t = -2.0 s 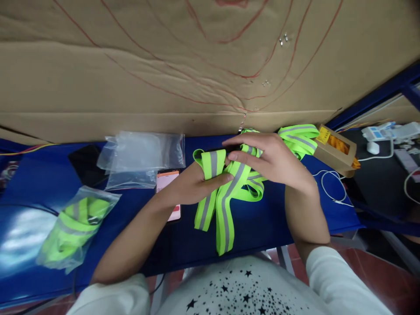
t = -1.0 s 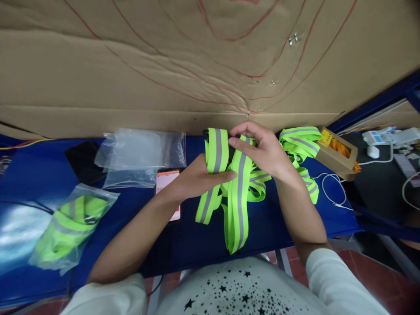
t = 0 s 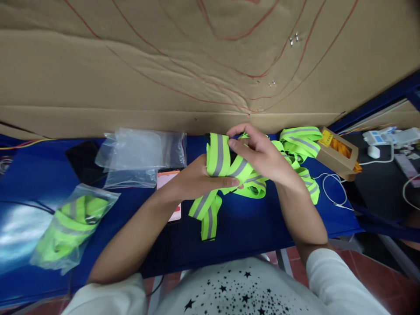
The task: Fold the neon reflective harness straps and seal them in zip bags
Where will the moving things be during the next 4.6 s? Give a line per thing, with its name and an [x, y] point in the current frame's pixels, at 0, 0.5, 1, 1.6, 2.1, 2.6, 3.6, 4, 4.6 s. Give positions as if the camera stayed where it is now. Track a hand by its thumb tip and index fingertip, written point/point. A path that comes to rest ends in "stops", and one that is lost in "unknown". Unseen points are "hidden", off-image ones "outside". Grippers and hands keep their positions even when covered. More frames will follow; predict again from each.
neon reflective harness: [222, 171] [225, 172] [230, 177] [234, 180] [231, 180] [243, 176] [267, 159] [266, 151] [242, 153]
right hand: [230, 141]/[226, 142] [221, 163]/[220, 148] [229, 163]/[253, 171] [233, 150]/[227, 150] [221, 170]/[221, 153] [235, 150]/[234, 156] [276, 174]/[258, 135] [267, 162]/[261, 128] [232, 150]/[235, 127]

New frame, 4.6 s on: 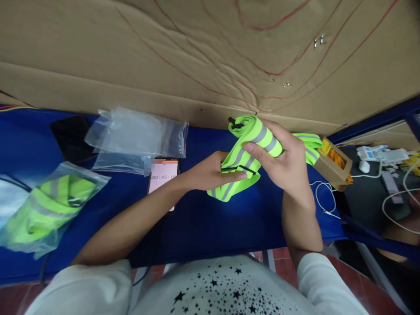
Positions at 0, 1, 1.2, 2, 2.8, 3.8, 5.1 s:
neon reflective harness: [249, 151] [238, 172] [231, 170] [247, 163] [238, 160] [246, 163] [248, 184]
left hand: [250, 178]/[247, 175] [244, 187]/[245, 181] [242, 182]/[242, 178] [251, 194]/[251, 192] [246, 185]/[246, 186] [242, 192]/[238, 156] [204, 164]/[213, 140]
right hand: [243, 146]/[247, 122] [240, 143]/[236, 140] [237, 156]/[226, 141] [243, 156]/[244, 138] [238, 138]/[228, 137] [251, 142]/[233, 157] [252, 171]/[241, 178]

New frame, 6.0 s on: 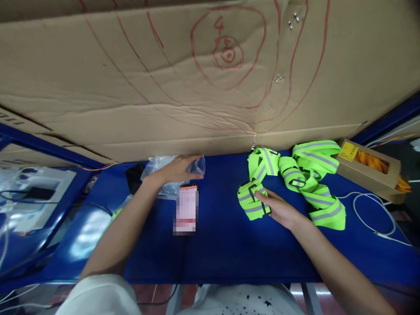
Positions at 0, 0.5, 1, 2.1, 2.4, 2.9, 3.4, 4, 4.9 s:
neon reflective harness: [253, 200] [266, 197] [266, 202] [277, 234] [281, 248] [289, 280] [278, 254] [266, 283] [237, 232]
clear zip bag: [180, 168] [227, 204] [231, 202] [235, 248] [241, 269] [244, 291] [222, 261] [210, 284] [164, 262]
left hand: [203, 176]/[203, 156] [243, 233]/[251, 188] [254, 226]/[251, 185] [265, 249]/[259, 209] [271, 264]/[255, 239] [272, 297]/[264, 257] [267, 290]/[249, 228] [250, 306]/[257, 275] [235, 236]/[246, 220]
right hand: [254, 193]/[248, 190] [261, 194]/[264, 189] [260, 197]/[260, 194] [266, 227]/[259, 222] [269, 245]/[262, 243] [286, 289]/[266, 282] [274, 244]/[264, 233] [264, 292]/[251, 265] [242, 230]/[231, 215]

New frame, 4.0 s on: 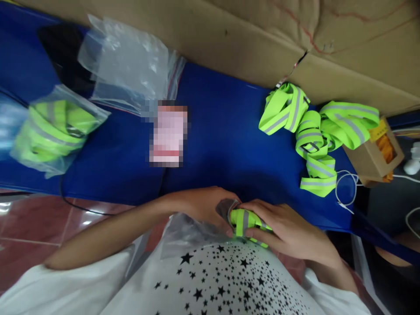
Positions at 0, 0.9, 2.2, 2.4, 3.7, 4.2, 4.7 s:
neon reflective harness: [251, 226] [237, 181] [227, 165] [228, 170] hidden [228, 167] [227, 175]
clear zip bag: [200, 229] [191, 202] [212, 191] [218, 200] hidden [231, 163] [229, 170]
left hand: [235, 244]/[241, 218] [237, 185]/[248, 170] [234, 145]/[236, 141] [238, 163]/[237, 138] unknown
right hand: [247, 232]/[238, 209] [243, 180]/[235, 161] [239, 169]/[244, 148] [237, 170]/[241, 147] unknown

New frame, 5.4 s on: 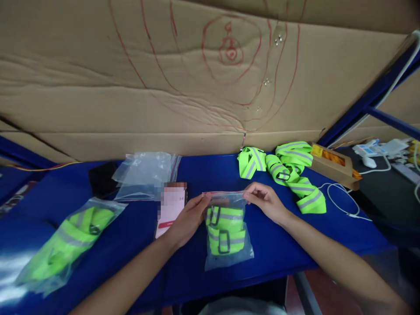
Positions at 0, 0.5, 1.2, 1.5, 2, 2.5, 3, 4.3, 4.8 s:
neon reflective harness: [226, 230] [229, 240] [231, 242] [234, 247] [237, 255] [240, 260] [243, 265] [198, 168] [198, 168]
clear zip bag: [228, 230] [230, 238] [232, 241] [234, 244] [238, 254] [241, 259] [242, 266] [200, 168] [200, 168]
neon reflective harness: [295, 183] [295, 183] [295, 183] [295, 183] [295, 183] [295, 183] [295, 183] [296, 184] [293, 174]
left hand: [214, 195]/[224, 196] [224, 207]/[229, 202] [219, 203]/[227, 202] [231, 221]/[231, 203] [235, 239]/[232, 204] [239, 248]/[236, 205] [242, 251]/[242, 209] [146, 201]/[150, 186] [186, 204]/[191, 191]
right hand: [243, 195]/[246, 199] [241, 200]/[242, 203] [240, 205]/[244, 207] [238, 210]/[242, 211] [238, 218]/[239, 218] [234, 223]/[237, 223] [231, 225]/[228, 223] [263, 175]/[266, 160] [280, 158]/[283, 149]

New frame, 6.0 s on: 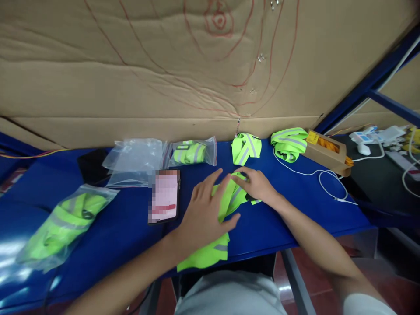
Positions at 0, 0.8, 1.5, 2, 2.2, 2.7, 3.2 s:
neon reflective harness: [220, 214] [207, 207] [230, 234] [225, 235] [223, 232] [219, 235] [220, 240]
left hand: [231, 207]/[228, 175] [219, 189]/[216, 181] [228, 207]/[228, 191] [221, 201]/[220, 191] [220, 199]/[221, 190] [214, 203]/[217, 196] [212, 207]/[214, 201]
right hand: [232, 176]/[232, 175] [233, 192]/[226, 171] [236, 183]/[232, 174] [226, 192]/[224, 180] [226, 193]/[222, 179] [224, 212]/[217, 189] [222, 218]/[225, 198]

